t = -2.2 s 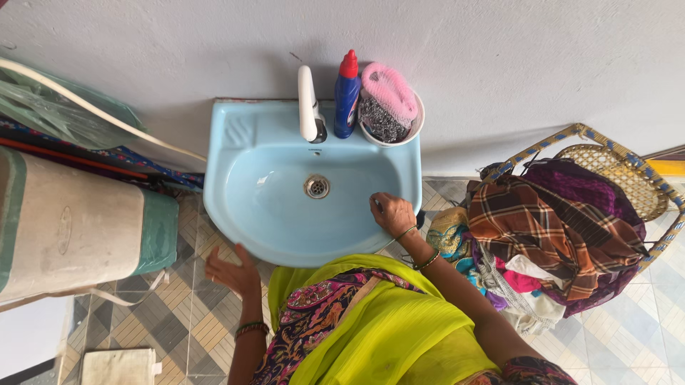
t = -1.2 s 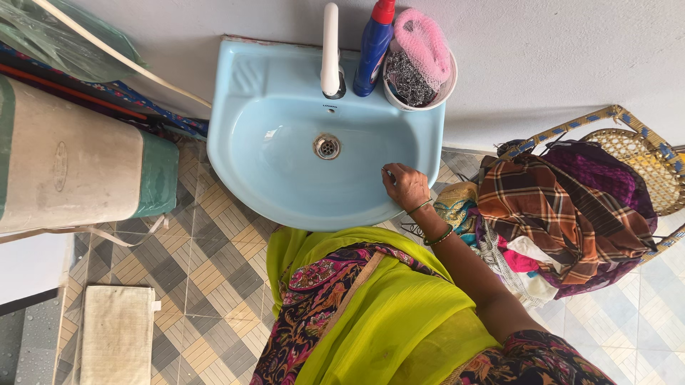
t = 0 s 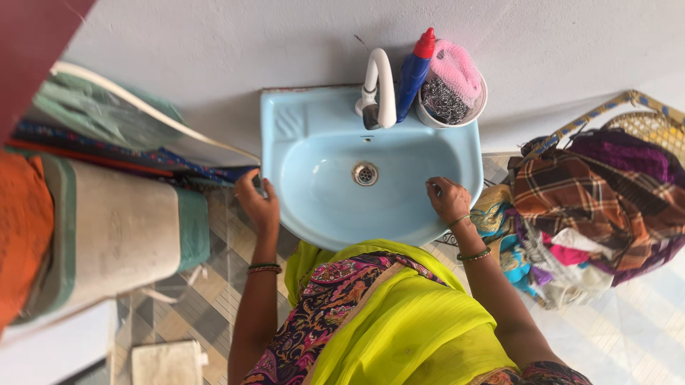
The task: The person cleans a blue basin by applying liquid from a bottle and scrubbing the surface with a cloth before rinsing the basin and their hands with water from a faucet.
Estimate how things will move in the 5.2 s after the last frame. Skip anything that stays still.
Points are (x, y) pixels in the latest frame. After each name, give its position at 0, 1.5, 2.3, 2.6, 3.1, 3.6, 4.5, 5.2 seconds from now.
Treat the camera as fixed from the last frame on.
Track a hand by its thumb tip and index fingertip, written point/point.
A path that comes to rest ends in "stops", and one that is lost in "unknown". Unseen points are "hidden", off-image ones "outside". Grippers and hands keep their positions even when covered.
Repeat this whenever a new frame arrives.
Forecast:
black faucet knob: (370, 117) (370, 117) (370, 117) (370, 117) (361, 115) (360, 114) (359, 107) (359, 107)
left hand: (264, 180)/(255, 171) (299, 166)/(300, 160) (303, 164)/(305, 158) (336, 150)/(336, 138) (378, 114)/(369, 121) (375, 120)/(369, 128) (311, 161)/(310, 151) (287, 167)/(260, 159)
right hand: (429, 185)/(430, 183) (427, 182)/(429, 184) (427, 185)/(426, 185) (410, 199)/(410, 201) (401, 202)/(402, 202) (402, 203)/(403, 203) stops

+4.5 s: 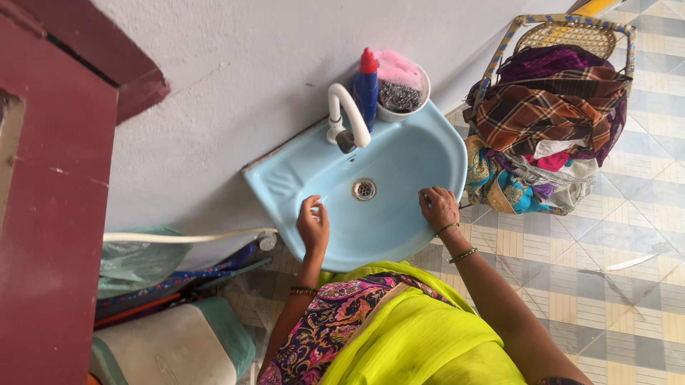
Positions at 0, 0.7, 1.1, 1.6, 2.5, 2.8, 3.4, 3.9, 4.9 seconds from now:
left hand: (325, 205)/(319, 197) (305, 220)/(277, 225) (305, 220)/(277, 224) (304, 221)/(276, 222) (302, 221)/(272, 222) (303, 220)/(274, 221) (304, 217)/(276, 220) (309, 223)/(274, 222) (308, 225)/(274, 224)

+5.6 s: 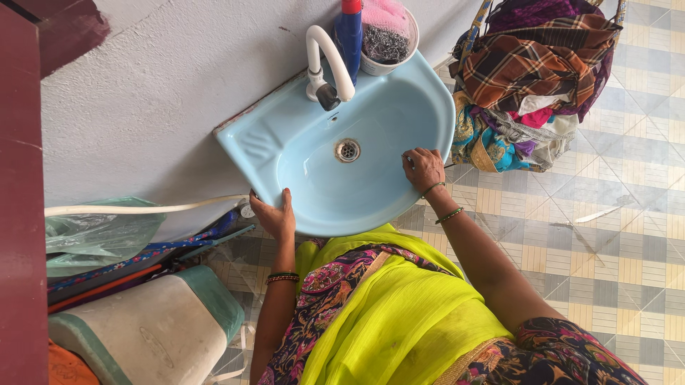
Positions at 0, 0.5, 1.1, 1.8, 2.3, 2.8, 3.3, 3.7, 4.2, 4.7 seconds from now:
small thin metal pin: hidden hidden hidden hidden hidden hidden hidden (366, 178) (359, 161) (376, 168)
left hand: (288, 190)/(252, 190) (288, 189)/(254, 190) (288, 190)/(254, 191) (289, 194)/(256, 194) (273, 206)/(240, 207) (271, 208)/(238, 206) (267, 209)/(230, 209) (309, 219)/(292, 209) (306, 222)/(297, 215) (283, 116)/(252, 99)
right hand: (405, 157)/(406, 158) (405, 158)/(406, 159) (405, 159)/(406, 160) (406, 160)/(407, 163) (391, 179)/(392, 182) (389, 183)/(390, 185) (384, 193)/(384, 192) (366, 183)/(366, 175) (359, 162)/(357, 156) (377, 171)/(375, 166)

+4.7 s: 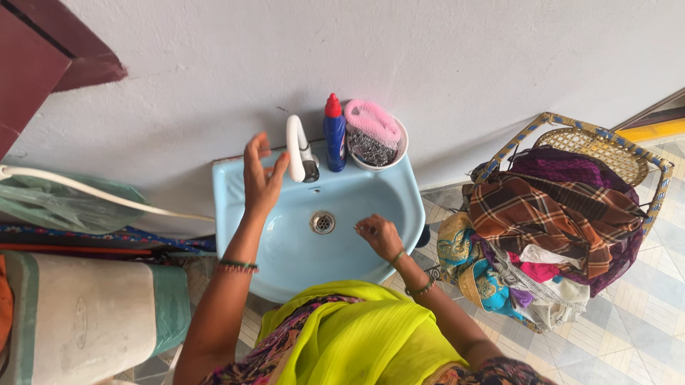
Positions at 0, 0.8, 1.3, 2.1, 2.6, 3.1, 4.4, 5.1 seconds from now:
small thin metal pin: (358, 228) (370, 233) (381, 231) (354, 219) (343, 207) (335, 206) (339, 218) (328, 214)
left hand: (287, 157)/(268, 137) (302, 140)/(313, 114) (279, 152)/(270, 140) (258, 257)/(258, 247) (261, 258)/(260, 249) stops
right hand: (358, 230)/(357, 226) (369, 236)/(368, 232) (374, 228)/(372, 227) (356, 221)/(355, 216) (346, 210)/(344, 205) (341, 204)/(337, 205) (345, 214)/(340, 215) (333, 214)/(329, 212)

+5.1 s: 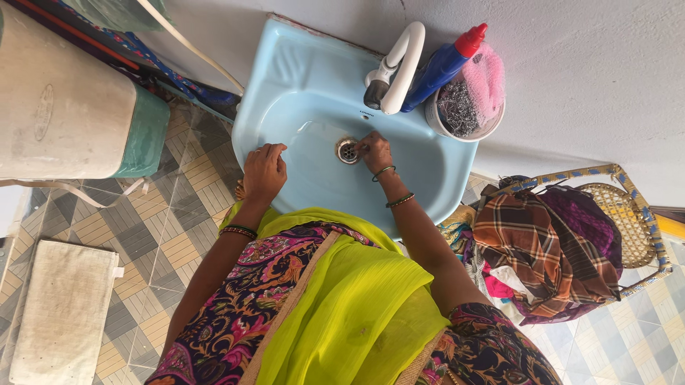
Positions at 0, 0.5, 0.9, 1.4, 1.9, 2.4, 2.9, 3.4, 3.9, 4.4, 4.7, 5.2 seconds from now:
blue cleaner bottle: (437, 74) (437, 74) (437, 74) (437, 74) (437, 74) (437, 74) (437, 74) (437, 74) (442, 69) (432, 118) (405, 147) (352, 150)
red bottle cap: (471, 40) (471, 40) (471, 40) (471, 40) (471, 40) (471, 40) (471, 40) (471, 40) (470, 41) (474, 79) (438, 114) (366, 116)
small thin metal pin: (355, 149) hidden hidden hidden hidden (339, 147) (335, 152) (316, 142) (311, 147) (310, 148) (315, 142) (317, 120)
left hand: (278, 158)/(283, 148) (278, 158)/(283, 148) (278, 159)/(283, 150) (278, 159)/(283, 150) (279, 158)/(283, 149) (295, 152)/(298, 142) (338, 158)/(338, 158) (321, 153)/(322, 148) (315, 157)/(313, 145) (310, 155)/(318, 153) (319, 159)/(325, 146) (356, 188)/(327, 122)
right hand: (360, 151)/(358, 147) (347, 140)/(345, 140) (342, 142)/(339, 142) (343, 142)/(339, 141) (339, 145)/(337, 145) (343, 146)/(343, 145) (340, 149)/(337, 148) (440, 80)/(495, 68) (425, 74)/(485, 53) (435, 120)/(488, 99) (411, 154)/(452, 123) (347, 158)/(390, 128)

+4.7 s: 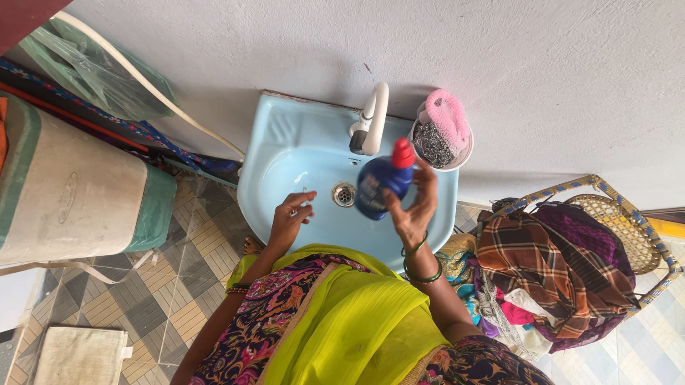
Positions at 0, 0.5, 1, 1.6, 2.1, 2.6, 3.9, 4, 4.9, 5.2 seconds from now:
blue cleaner bottle: (382, 185) (335, 194) (306, 204) (323, 204) (313, 204) (305, 203) (399, 208) (393, 209) (361, 204) (360, 205)
red bottle cap: (402, 153) (340, 163) (313, 182) (352, 192) (399, 166) hidden (388, 146) stops
small thin metal pin: (305, 192) (301, 173) (294, 172) (308, 176) (301, 176) (293, 182) (267, 188) (269, 188) stops
left hand: (310, 207)/(315, 195) (345, 228)/(310, 173) (317, 215)/(305, 178) (318, 223)/(315, 180) (310, 224)/(308, 181) (313, 223)/(304, 187) (281, 200)/(277, 190) (282, 202)/(278, 191) stops
right hand: (386, 190)/(417, 158) (329, 202)/(362, 171) (326, 206)/(343, 171) (348, 211)/(346, 186) (397, 181)/(395, 159) (381, 147)/(383, 136) (403, 238)/(416, 198) (399, 238)/(410, 199) (372, 228)/(370, 193) (371, 229)/(369, 195)

